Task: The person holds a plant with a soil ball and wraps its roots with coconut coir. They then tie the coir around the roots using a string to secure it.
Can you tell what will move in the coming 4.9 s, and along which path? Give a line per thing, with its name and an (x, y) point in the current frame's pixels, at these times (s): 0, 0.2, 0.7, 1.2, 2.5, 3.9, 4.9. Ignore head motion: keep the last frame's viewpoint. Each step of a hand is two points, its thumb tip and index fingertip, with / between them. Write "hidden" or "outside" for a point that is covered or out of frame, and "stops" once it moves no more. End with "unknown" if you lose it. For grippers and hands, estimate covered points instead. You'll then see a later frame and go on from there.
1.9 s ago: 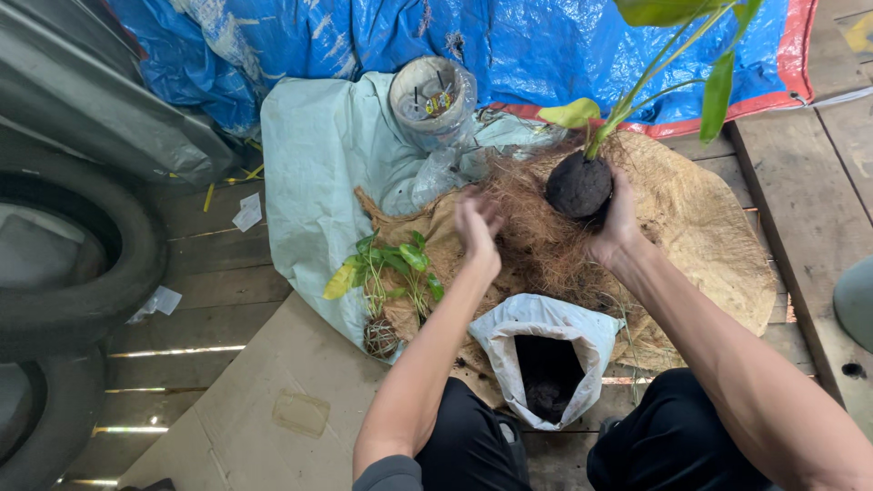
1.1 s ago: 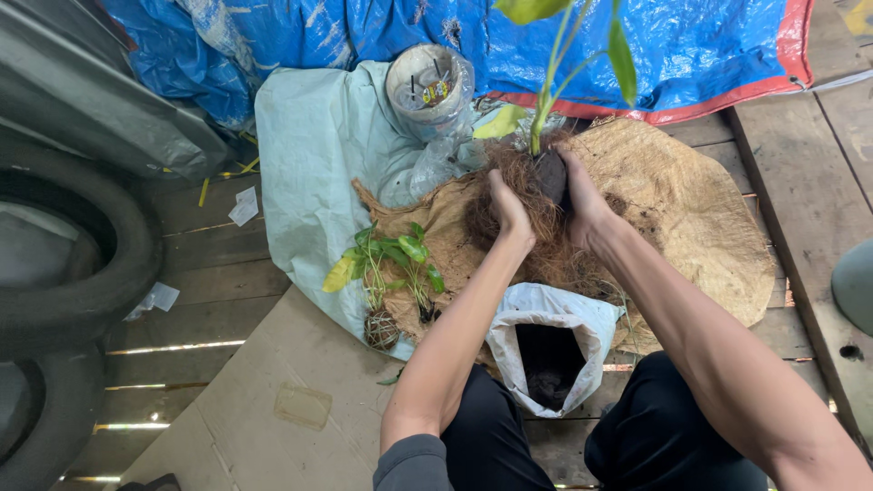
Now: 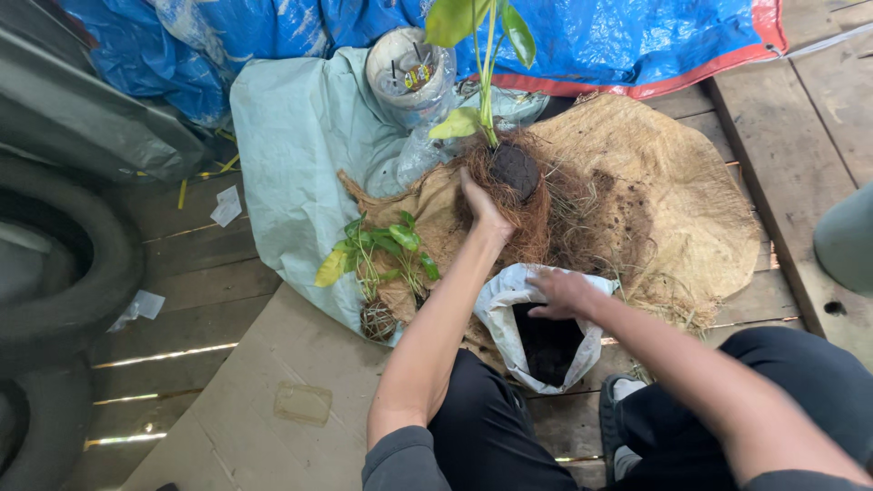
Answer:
leafy plant with soil ball: (511, 168) (515, 170) (514, 172) (474, 210) (518, 165) (573, 192) (603, 215)
clump of brown coconut coir: (522, 203) (525, 208) (525, 210) (484, 252) (525, 215) (580, 209) (605, 237)
left hand: (463, 167)/(502, 154) (466, 167)/(503, 152) (462, 170)/(489, 168) (423, 202)/(474, 191) (447, 161)/(490, 138) (543, 148)/(573, 147) (568, 172)/(594, 173)
right hand: (530, 315)/(526, 278) (537, 318)/(528, 302) (544, 383)/(535, 317) (553, 354)/(532, 324) (520, 262)/(530, 164) (578, 151)/(555, 148) (571, 168)/(602, 94)

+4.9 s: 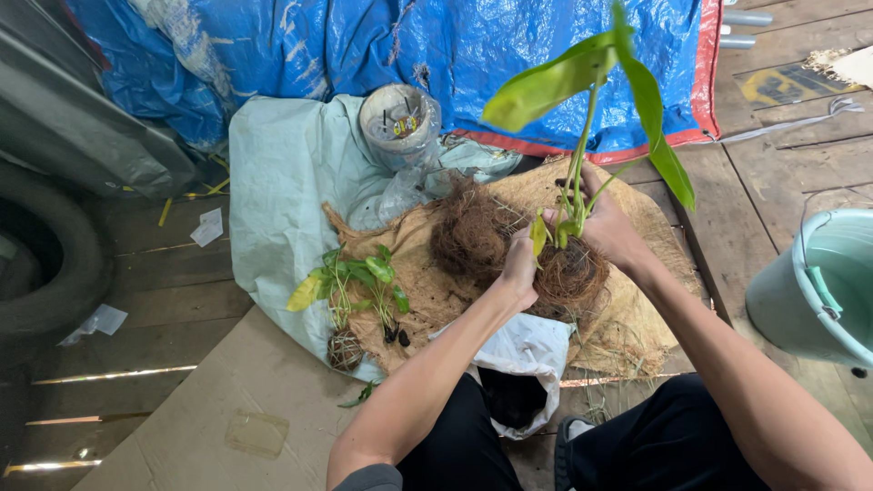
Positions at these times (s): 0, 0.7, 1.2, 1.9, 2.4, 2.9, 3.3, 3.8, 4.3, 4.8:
leafy plant with soil ball: (570, 259) (546, 222) (564, 227) (558, 240) (544, 231) (515, 231) (515, 238) (518, 239) (506, 234) (526, 232)
clump of brown coconut coir: (570, 277) (553, 236) (559, 244) (552, 254) (539, 245) (515, 248) (517, 252) (524, 254) (516, 246) (536, 243)
left hand: (541, 219)/(563, 222) (500, 200)/(519, 195) (536, 197)/(549, 195) (513, 206)/(520, 190) (519, 214)/(512, 189) (484, 209)/(501, 203) (472, 214)/(494, 209) (514, 240)/(503, 206) (507, 231)/(498, 208) (531, 233)/(521, 209)
right hand: (543, 216)/(571, 156) (541, 257)/(556, 185) (571, 237)/(567, 215) (562, 251)/(553, 235) (542, 219)/(547, 199) (511, 238)/(519, 196) (520, 222)/(523, 213) (525, 210)/(527, 204) (552, 194)/(545, 166) (542, 221)/(539, 209)

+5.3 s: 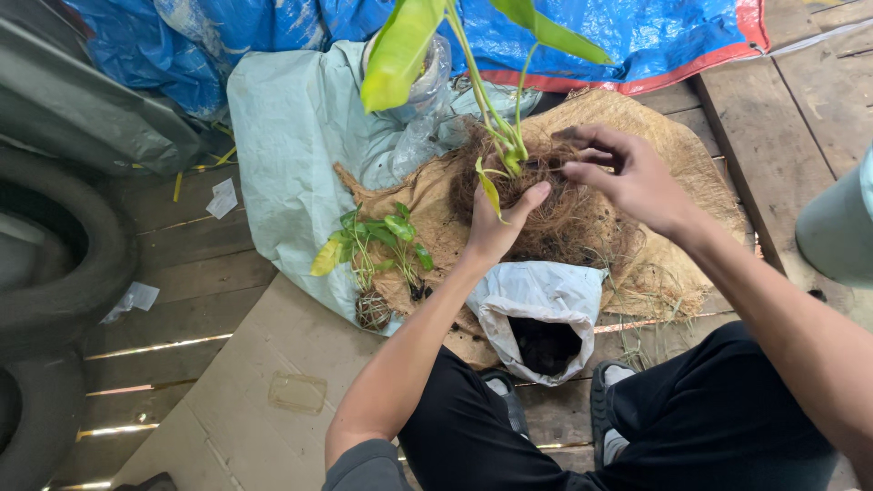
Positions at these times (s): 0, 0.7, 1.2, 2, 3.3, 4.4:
left hand: (547, 189)/(531, 159) (559, 202)/(535, 160) (544, 192)/(530, 156) (531, 184)/(525, 174) (540, 189)/(536, 180) (524, 171)/(515, 163)
right hand: (574, 170)/(569, 139) (557, 189)/(559, 172) (569, 207)/(545, 143) (557, 215)/(552, 181) (565, 202)/(570, 188) (550, 230)/(553, 134)

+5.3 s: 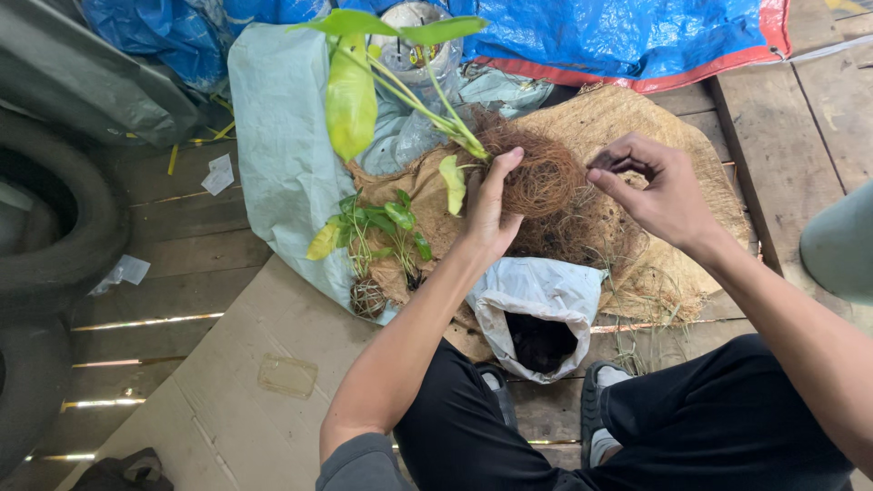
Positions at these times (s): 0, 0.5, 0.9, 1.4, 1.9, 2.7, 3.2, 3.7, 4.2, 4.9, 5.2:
leafy plant with soil ball: (525, 173) (557, 187) (560, 197) (562, 197) (564, 196) (552, 192) (545, 190) (561, 190) (580, 171) (538, 183) (526, 185)
clump of brown coconut coir: (540, 180) (569, 196) (569, 209) (570, 210) (569, 210) (558, 206) (552, 203) (565, 201) (571, 182) (540, 194) (532, 196)
left hand: (516, 156)/(518, 152) (566, 175)/(555, 156) (572, 189)/(561, 158) (578, 194)/(569, 162) (577, 194)/(557, 146) (565, 191)/(558, 169) (554, 185)/(548, 172) (571, 198)/(540, 144) (519, 166)/(526, 140) (503, 153)/(545, 160) (477, 161)/(525, 154)
right hand: (594, 177)/(594, 168) (543, 239)/(566, 124) (546, 243)/(545, 164) (550, 239)/(548, 151) (551, 241)/(545, 173) (538, 238)/(530, 169) (527, 239)/(556, 122) (546, 233)/(543, 172) (567, 191)/(576, 140) (525, 227)/(523, 152) (576, 144)/(568, 112)

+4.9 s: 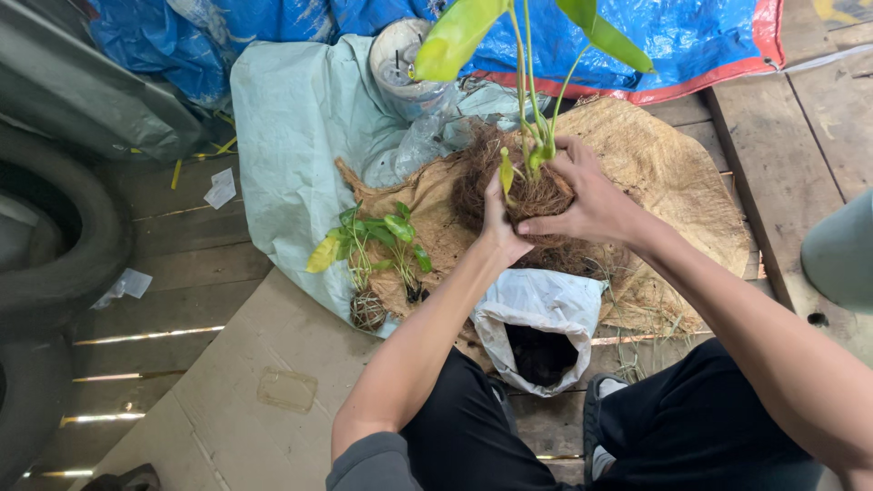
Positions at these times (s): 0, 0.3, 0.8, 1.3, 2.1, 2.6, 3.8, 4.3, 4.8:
leafy plant with soil ball: (537, 191) (525, 193) (529, 194) (558, 200) (628, 164) (649, 155) (582, 181) (560, 190) (542, 186)
clump of brown coconut coir: (539, 202) (531, 204) (530, 207) (558, 214) (623, 176) (643, 167) (579, 193) (560, 202) (542, 200)
left hand: (502, 162)/(544, 168) (477, 169)/(524, 163) (492, 171)/(520, 169) (515, 170)/(532, 163) (565, 172)/(578, 165) (562, 192)/(563, 192) (568, 156)/(570, 133) (540, 161)/(542, 137) (505, 166)/(525, 162)
right hand: (524, 234)/(522, 161) (574, 154)/(566, 122) (557, 159)/(536, 156) (587, 156)/(557, 159) (672, 135)/(621, 134) (700, 118)/(648, 118) (603, 150)/(582, 135) (593, 156)/(568, 154) (568, 155)/(551, 144)

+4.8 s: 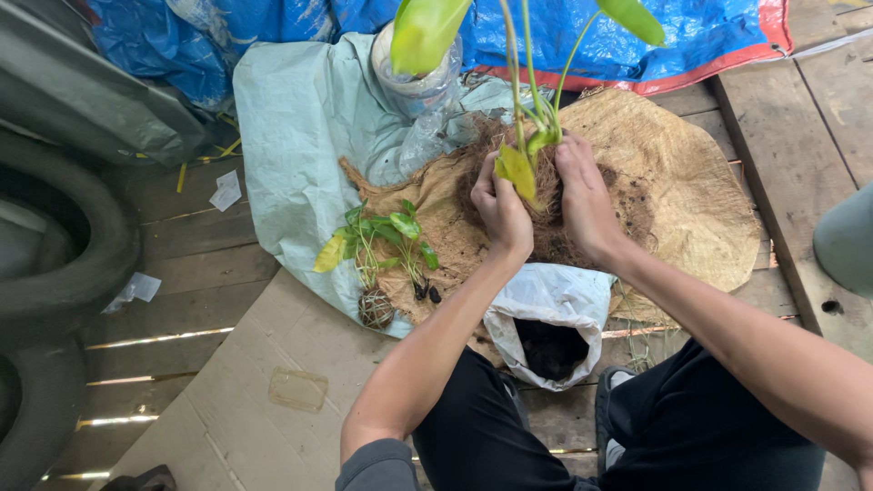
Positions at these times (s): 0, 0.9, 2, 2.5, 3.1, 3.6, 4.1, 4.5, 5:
leafy plant with soil ball: (540, 181) (552, 182) (579, 169) (578, 176) (574, 182) (568, 182) (573, 185) (568, 189) (572, 183)
clump of brown coconut coir: (542, 195) (552, 196) (580, 182) (580, 189) (579, 197) (575, 198) (579, 200) (572, 204) (571, 195)
left hand: (503, 161)/(523, 157) (504, 154)/(507, 121) (569, 161)/(558, 137) (584, 171)/(564, 138) (585, 173)/(559, 136) (576, 168)/(563, 141) (576, 174)/(564, 152) (572, 168)/(542, 131) (526, 160)/(526, 131)
right hand: (566, 149)/(549, 138) (575, 150)/(562, 146) (614, 143)/(599, 138) (611, 150)/(593, 146) (593, 154)/(581, 114) (595, 145)/(567, 139) (610, 140)/(565, 149) (578, 159)/(565, 158) (602, 145)/(576, 146)

